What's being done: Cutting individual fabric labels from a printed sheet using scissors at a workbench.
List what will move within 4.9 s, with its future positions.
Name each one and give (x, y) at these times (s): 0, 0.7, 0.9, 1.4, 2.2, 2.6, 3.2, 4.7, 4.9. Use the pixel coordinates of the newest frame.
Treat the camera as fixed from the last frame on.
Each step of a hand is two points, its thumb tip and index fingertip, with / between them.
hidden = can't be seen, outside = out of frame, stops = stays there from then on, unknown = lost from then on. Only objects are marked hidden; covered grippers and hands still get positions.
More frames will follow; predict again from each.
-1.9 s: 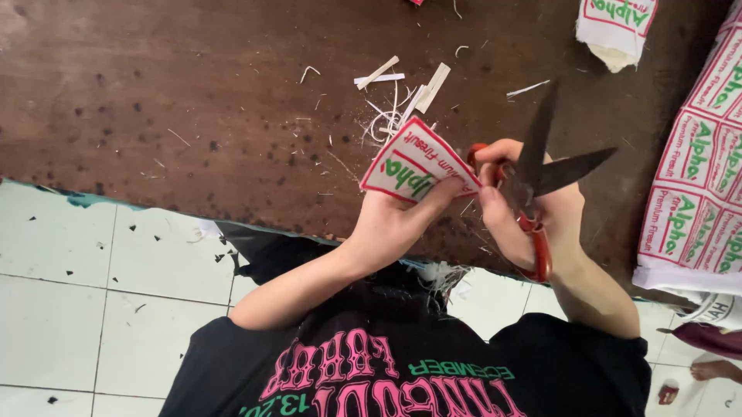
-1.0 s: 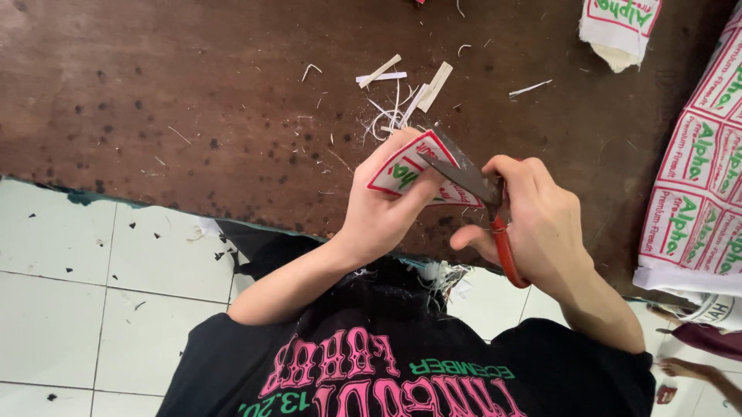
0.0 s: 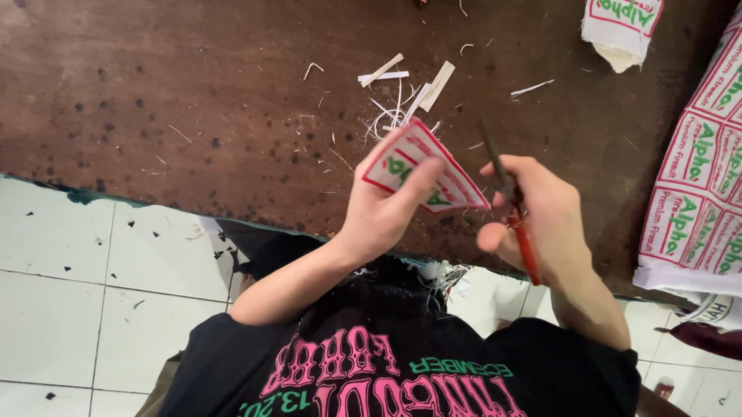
red-handled scissors: (512, 206) (512, 213) (513, 214) (513, 203) (505, 206) (508, 205) (515, 208) (553, 235) (563, 238)
single Alpha fabric label: (422, 170) (410, 165) (407, 153) (441, 197) (433, 198) (438, 193) (445, 194) hidden hidden
short strip of Alpha labels: (621, 23) (621, 23) (621, 23) (621, 23) (621, 23) (621, 23) (621, 23) outside outside
left hand: (432, 166)/(441, 158) (450, 177)/(458, 160) (442, 169)/(455, 159) (373, 276)/(458, 145) (440, 170)/(447, 173) (446, 167)/(451, 172) (448, 166)/(458, 169) (584, 21)/(587, 19) (545, 35)/(558, 23)
right hand: (484, 251)/(491, 171) (468, 241)/(503, 175) (467, 242)/(509, 176) (481, 209)/(497, 164) (460, 231)/(505, 172) (458, 242)/(515, 171) (468, 244)/(520, 189) (522, 239)/(552, 221) (532, 243)/(560, 223)

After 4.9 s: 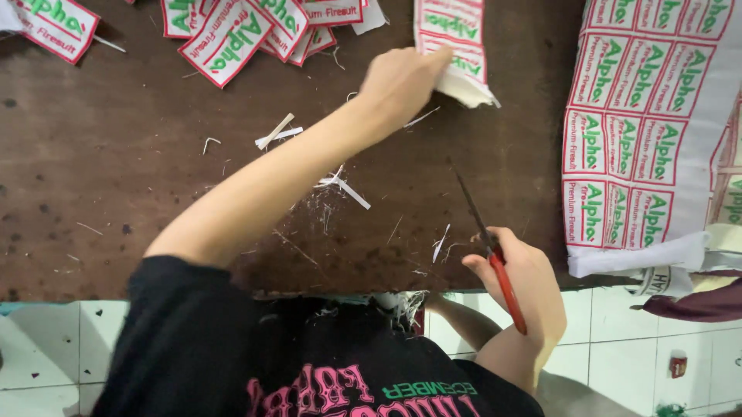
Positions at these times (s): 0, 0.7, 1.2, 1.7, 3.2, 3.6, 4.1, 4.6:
red-handled scissors: (490, 249) (420, 287) (413, 268) (413, 272) (396, 269) (401, 265) (401, 261) (395, 262)
short strip of Alpha labels: (452, 37) (362, 156) (361, 169) (363, 180) (359, 185) (367, 175) (370, 181) (346, 193)
left hand: (429, 71)/(438, 60) (316, 170)/(301, 110) (323, 178)/(319, 161) (327, 198)/(315, 188) (323, 213)/(315, 191) (329, 212)/(333, 184) (335, 214)/(339, 191) (333, 187)/(319, 194)
right hand: (463, 260)/(487, 234) (455, 288)/(385, 286) (417, 288)/(385, 274) (442, 297)/(381, 271) (427, 303)/(371, 276) (424, 297)/(377, 275) (418, 285)/(389, 289) (394, 283)/(398, 285)

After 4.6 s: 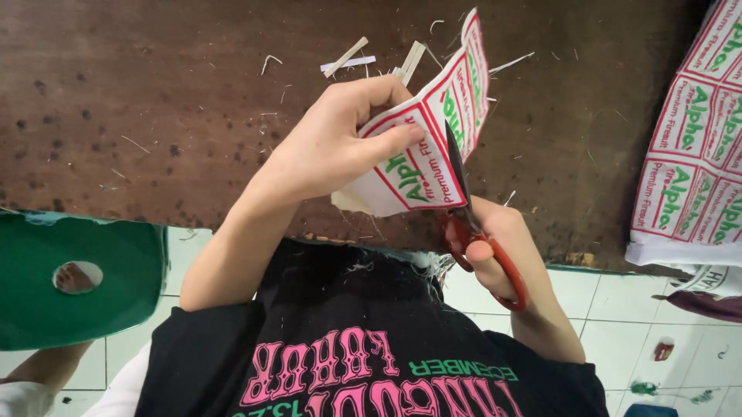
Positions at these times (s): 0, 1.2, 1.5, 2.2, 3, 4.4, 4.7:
red-handled scissors: (471, 225) (481, 219) (482, 215) stops
short strip of Alpha labels: (431, 139) (438, 147) (438, 138) (445, 146) (442, 149) (456, 141) (457, 138)
left hand: (420, 129)/(401, 135) (434, 142)/(405, 152) (437, 130)/(424, 131) (439, 126)/(414, 136) (435, 130)/(408, 138) (438, 140)/(407, 138) (439, 136)/(405, 137)
right hand: (484, 249)/(459, 248) (490, 243)/(429, 201) (503, 233)/(485, 235) (512, 237)/(451, 228) (524, 238)/(442, 225) (524, 242)/(478, 232) (508, 230)/(483, 231)

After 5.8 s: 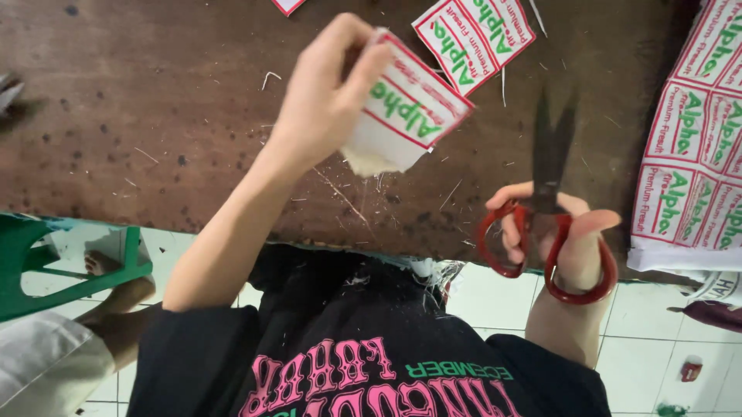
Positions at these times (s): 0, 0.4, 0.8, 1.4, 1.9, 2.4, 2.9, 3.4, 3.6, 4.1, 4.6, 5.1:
red-handled scissors: (545, 206) (528, 170) (513, 155) (510, 205) (494, 205) (494, 204) (489, 203) (484, 201) (482, 202) (481, 198) stops
Alpha fabric label with white margin: (406, 104) (454, 133) (424, 192) (367, 113) (384, 125) (384, 127) (375, 128) (370, 126) (383, 135) (376, 135) (383, 142) (392, 150)
left hand: (383, 51)/(381, 63) (412, 136)/(392, 121) (428, 217)/(436, 195) (414, 140)/(421, 138) (433, 153)/(437, 159) (428, 155)/(437, 159) (426, 153)/(428, 169) (417, 154)/(425, 159) (434, 168)/(433, 172) (408, 145)/(408, 124) (415, 151)/(418, 133) (409, 147)/(411, 117)
right hand: (614, 217)/(492, 209) (506, 193)/(481, 169) (465, 165)/(459, 138) (467, 246)/(499, 152) (454, 249)/(480, 165) (462, 249)/(484, 175) (449, 258)/(476, 164) (444, 250)/(477, 173) (443, 252)/(480, 168) (446, 243)/(476, 177) (443, 238)/(464, 165) (429, 250)/(469, 180)

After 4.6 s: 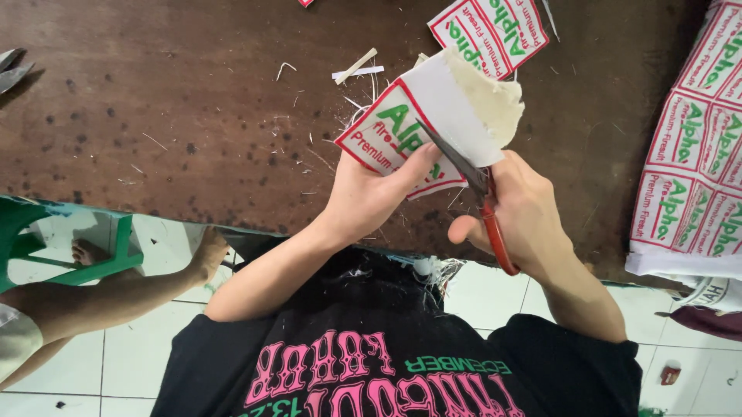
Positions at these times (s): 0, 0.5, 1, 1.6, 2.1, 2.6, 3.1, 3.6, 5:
red-handled scissors: (486, 197) (489, 196) (485, 196) (478, 195) (476, 188) (473, 185) (480, 185) (481, 191) (471, 207)
Alpha fabric label with white margin: (402, 137) (413, 145) (409, 146) (414, 154) (421, 156) (415, 153) (422, 161) (428, 172) (398, 153)
left hand: (435, 147)/(438, 130) (431, 143)/(434, 113) (421, 136)/(421, 118) (424, 139)/(415, 135) (429, 131)/(423, 123) (422, 126)/(417, 120) (430, 134)/(426, 129) (437, 141)/(433, 135) (388, 110)/(381, 122)
right hand: (456, 236)/(476, 164) (442, 247)/(481, 179) (436, 239)/(476, 186) (432, 237)/(468, 177) (439, 232)/(472, 179) (432, 223)/(467, 176) (436, 225)/(465, 190) (447, 228)/(448, 154) (504, 229)/(458, 228)

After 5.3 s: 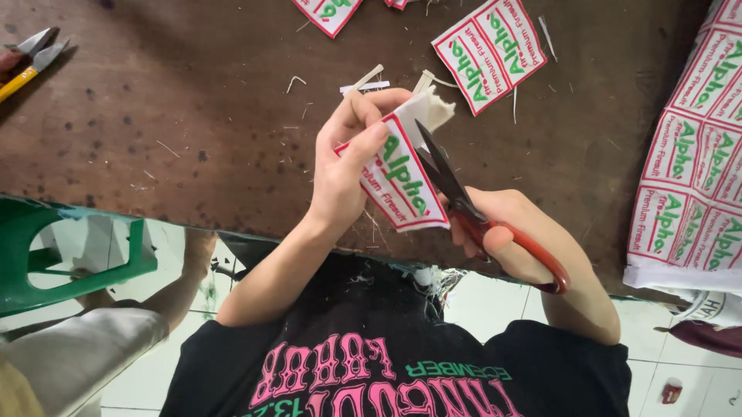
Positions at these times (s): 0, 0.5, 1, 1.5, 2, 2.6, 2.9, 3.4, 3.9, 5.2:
red-handled scissors: (468, 213) (457, 212) (461, 213) (473, 210) (495, 206) (553, 161) (516, 185) (534, 200) (535, 202) (533, 214)
Alpha fabric label with white margin: (397, 174) (402, 198) (410, 193) (425, 196) (436, 182) (473, 186) (457, 218) (443, 158) (455, 179) (458, 191)
left hand: (383, 129)/(377, 136) (390, 149)/(384, 163) (391, 145)/(389, 158) (416, 159)/(419, 167) (412, 138)/(409, 154) (432, 185)/(443, 177) (471, 206)/(471, 191) (455, 142)/(469, 126) (475, 173)/(493, 171) (479, 183)/(495, 181)
right hand: (501, 237)/(452, 239) (495, 232)/(427, 233) (490, 234)/(419, 214) (521, 221)/(460, 242) (528, 229)/(453, 214) (509, 165)/(507, 134) (481, 190)/(477, 155) (492, 203)/(524, 144) (483, 253)/(537, 151) (485, 276)/(528, 175)

